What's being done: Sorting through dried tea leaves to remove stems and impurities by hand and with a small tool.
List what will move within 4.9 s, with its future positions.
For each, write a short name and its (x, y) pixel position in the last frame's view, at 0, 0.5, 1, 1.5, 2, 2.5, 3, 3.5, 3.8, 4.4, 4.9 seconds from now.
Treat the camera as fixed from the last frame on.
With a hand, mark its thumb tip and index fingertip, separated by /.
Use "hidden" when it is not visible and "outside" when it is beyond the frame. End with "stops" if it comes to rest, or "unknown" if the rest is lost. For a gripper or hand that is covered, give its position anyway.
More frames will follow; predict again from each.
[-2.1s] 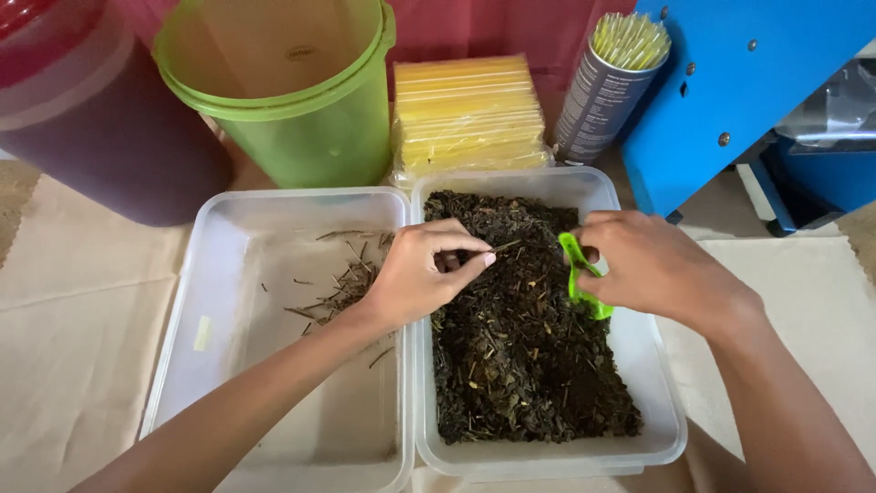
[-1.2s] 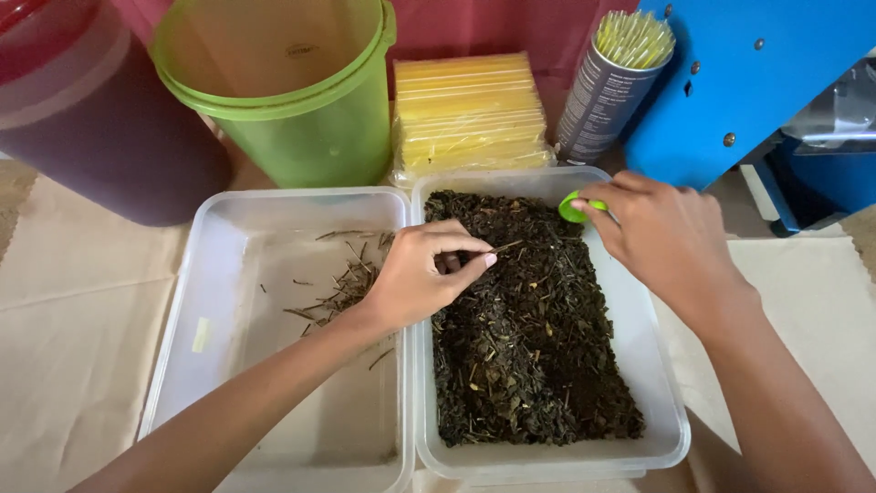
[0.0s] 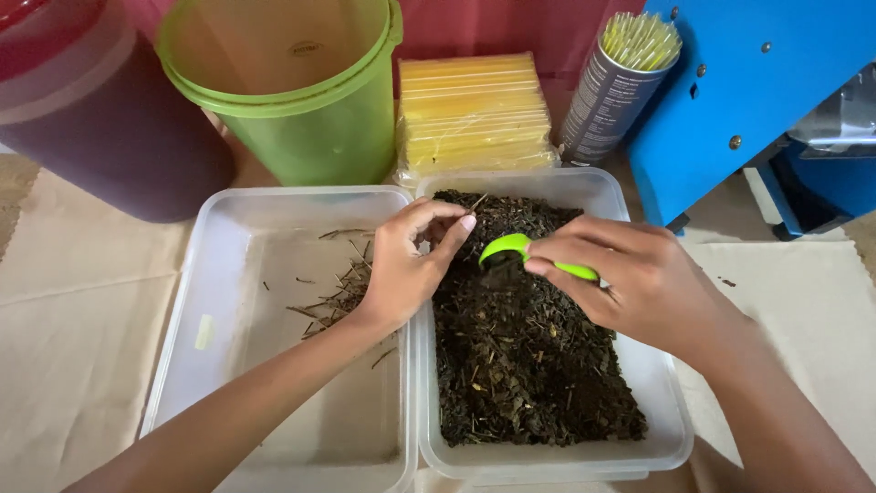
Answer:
green plastic scoop: (527, 251) (531, 379) (522, 292) (565, 231) (584, 219) (599, 220) (584, 208) stops
thin brown tea stem: (476, 204) (480, 207) (482, 207) (485, 211) (489, 214) (489, 213) (489, 218) (491, 220) (491, 220) (494, 224) (506, 245)
left hand: (472, 221)/(474, 216) (473, 224)/(478, 221) (474, 224)/(478, 220) (479, 226)/(482, 218) (480, 229)/(482, 219) (480, 231)/(479, 219) (480, 233)/(482, 223) (477, 230)/(484, 225) (476, 232)/(484, 225) (481, 238)/(486, 230) (494, 257)/(500, 246)
right hand: (539, 272)/(531, 259) (527, 387)/(516, 379) (532, 299)/(522, 287) (577, 228)/(575, 222) (595, 204)/(604, 198) (610, 194)/(629, 214) (610, 194)/(629, 155) (567, 235)/(548, 228) (553, 238)/(548, 243) (557, 228)/(549, 228) (531, 256)/(528, 263)

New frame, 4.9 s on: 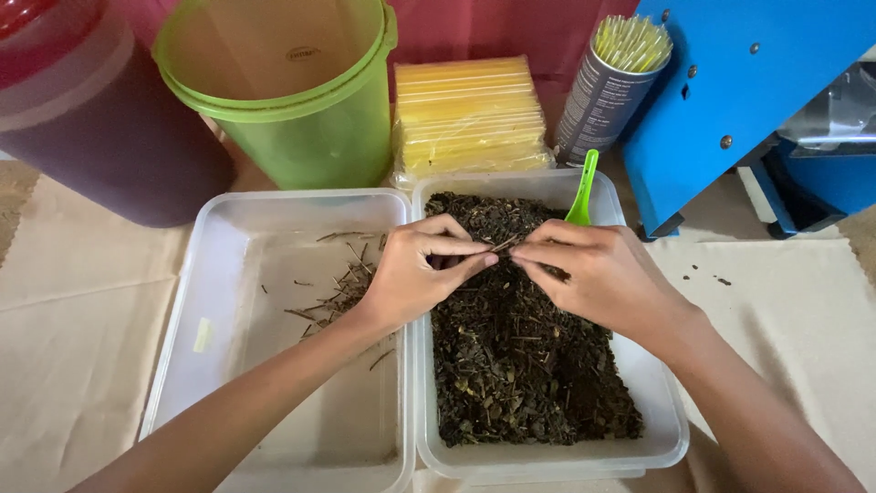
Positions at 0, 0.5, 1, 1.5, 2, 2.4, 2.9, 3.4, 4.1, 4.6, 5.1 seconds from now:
green plastic scoop: (580, 205) (580, 205) (580, 205) (580, 205) (580, 205) (580, 205) (570, 228) (568, 201) (574, 193) (556, 194) (531, 233)
thin brown tea stem: (501, 245) (499, 251) (495, 254) (438, 242) (348, 282) hidden hidden hidden hidden hidden hidden
left hand: (489, 257)/(495, 246) (487, 258)/(492, 252) (491, 258)/(495, 255) (429, 253)/(433, 250) (348, 299)/(341, 288) (390, 272)/(400, 258) (479, 255)/(486, 250) (489, 236)/(503, 220) (477, 223)/(487, 195) (470, 209)/(479, 184) (475, 212)/(483, 185)
right hand: (526, 255)/(523, 262) (514, 256)/(503, 235) (511, 264)/(502, 260) (450, 249)/(453, 244) (354, 292)/(359, 282) (399, 242)/(400, 228) (563, 207)/(584, 186) (572, 186)/(581, 188) (577, 188)/(575, 178) (547, 200)/(539, 193) (553, 244)/(524, 230)

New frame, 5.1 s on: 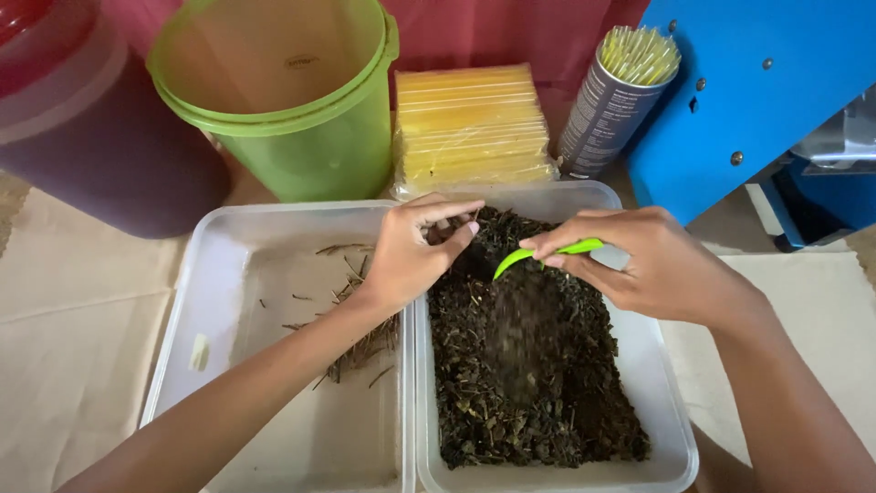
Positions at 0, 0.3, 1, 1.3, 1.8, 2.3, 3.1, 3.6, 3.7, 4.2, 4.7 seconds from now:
green plastic scoop: (537, 253) (558, 296) (560, 444) (538, 459) (513, 380) (537, 291) (570, 418) (562, 375) (576, 363) (632, 288) (592, 226)
left hand: (478, 229)/(486, 201) (473, 229)/(490, 209) (488, 239)/(491, 227) (488, 239)/(493, 227) (477, 228)/(482, 207) (479, 225)/(487, 206) (482, 229)/(487, 217) stops
right hand: (559, 266)/(529, 251) (570, 325)/(544, 297) (585, 447)/(567, 442) (563, 453)/(563, 459) (539, 389)/(520, 382) (567, 306)/(540, 286) (589, 420)/(582, 414) (580, 354)/(591, 346) (589, 325)/(601, 331) (647, 267)/(654, 257) (599, 194)/(605, 195)

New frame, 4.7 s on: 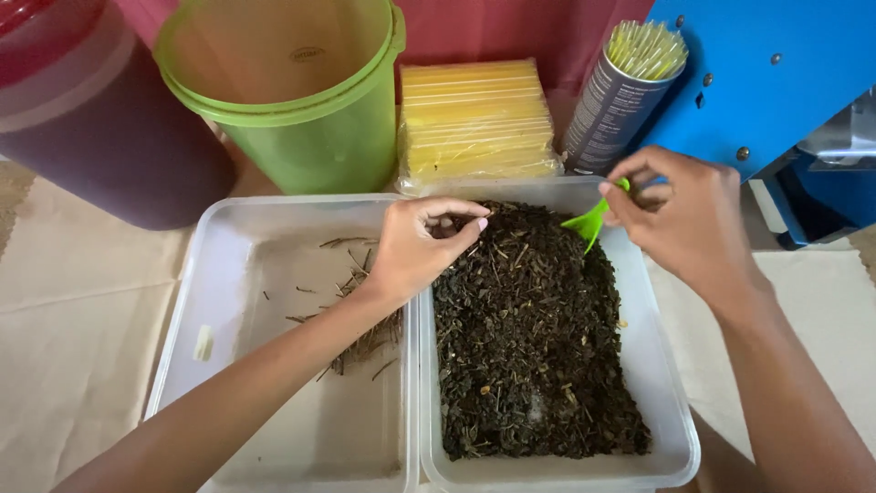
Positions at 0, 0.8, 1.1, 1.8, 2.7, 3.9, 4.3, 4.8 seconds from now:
green plastic scoop: (594, 218) (582, 195) stops
left hand: (484, 223)/(490, 213) (501, 243)/(497, 226) (501, 248)/(505, 223) (502, 248)/(510, 241) (499, 251)/(502, 249) (491, 231)/(500, 224) stops
right hand: (601, 188)/(607, 189) (516, 246)/(505, 215) (518, 244)/(511, 241) (519, 251)/(512, 253) (534, 228)/(522, 226) (507, 283)/(507, 247) (545, 253)/(530, 242) (557, 249)/(546, 230)

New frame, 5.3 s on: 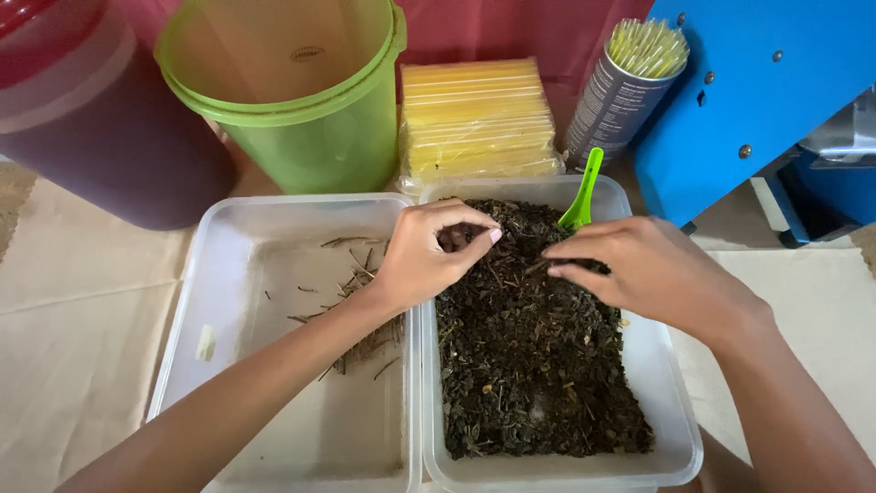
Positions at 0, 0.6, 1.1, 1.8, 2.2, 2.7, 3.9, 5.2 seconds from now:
small bunch of tea stems: (498, 229) (483, 210) (484, 212) (495, 234) (512, 233) (509, 243) (488, 229) (492, 242)
left hand: (496, 232)/(502, 227) (483, 218)/(489, 208) (483, 220)/(491, 207) (494, 234)/(494, 227) (498, 240)/(501, 231) (498, 246)/(504, 237) (478, 230)/(491, 222) (488, 246)/(491, 241)
right hand: (556, 277)/(543, 254) (572, 243)/(553, 223) (567, 240)/(540, 217) (548, 255)/(541, 249) (538, 241)/(533, 241) (529, 245)/(524, 254) (495, 238)/(495, 231) (496, 248)/(498, 240)

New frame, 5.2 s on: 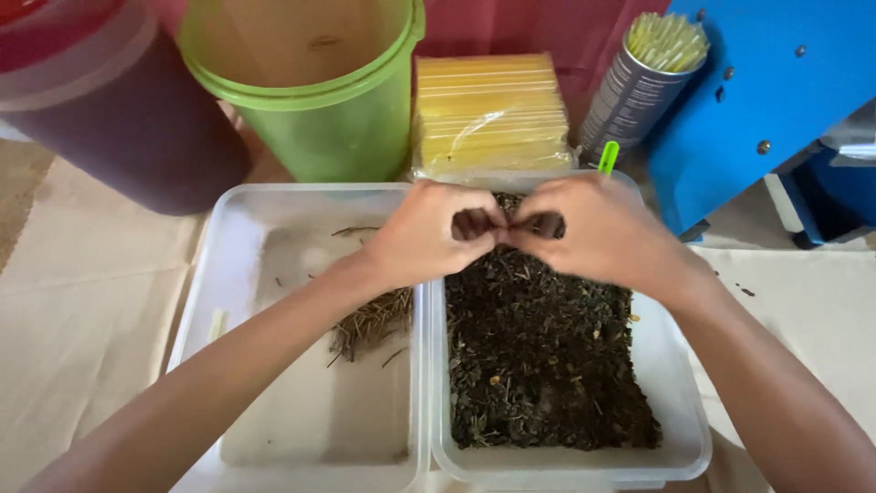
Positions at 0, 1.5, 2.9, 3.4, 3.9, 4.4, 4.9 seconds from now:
green plastic scoop: (606, 164) (612, 255) (611, 198) (625, 287) (582, 284) (598, 214) (622, 190)
left hand: (501, 234)/(504, 229) (491, 239)/(499, 230) (499, 215)/(508, 201) (500, 218)/(509, 207) stops
right hand: (510, 236)/(511, 229) (594, 249)/(580, 200) (616, 197)/(604, 193) (600, 293)/(612, 283) (558, 253)/(561, 238) (594, 198)/(594, 185) (622, 194)/(603, 178)

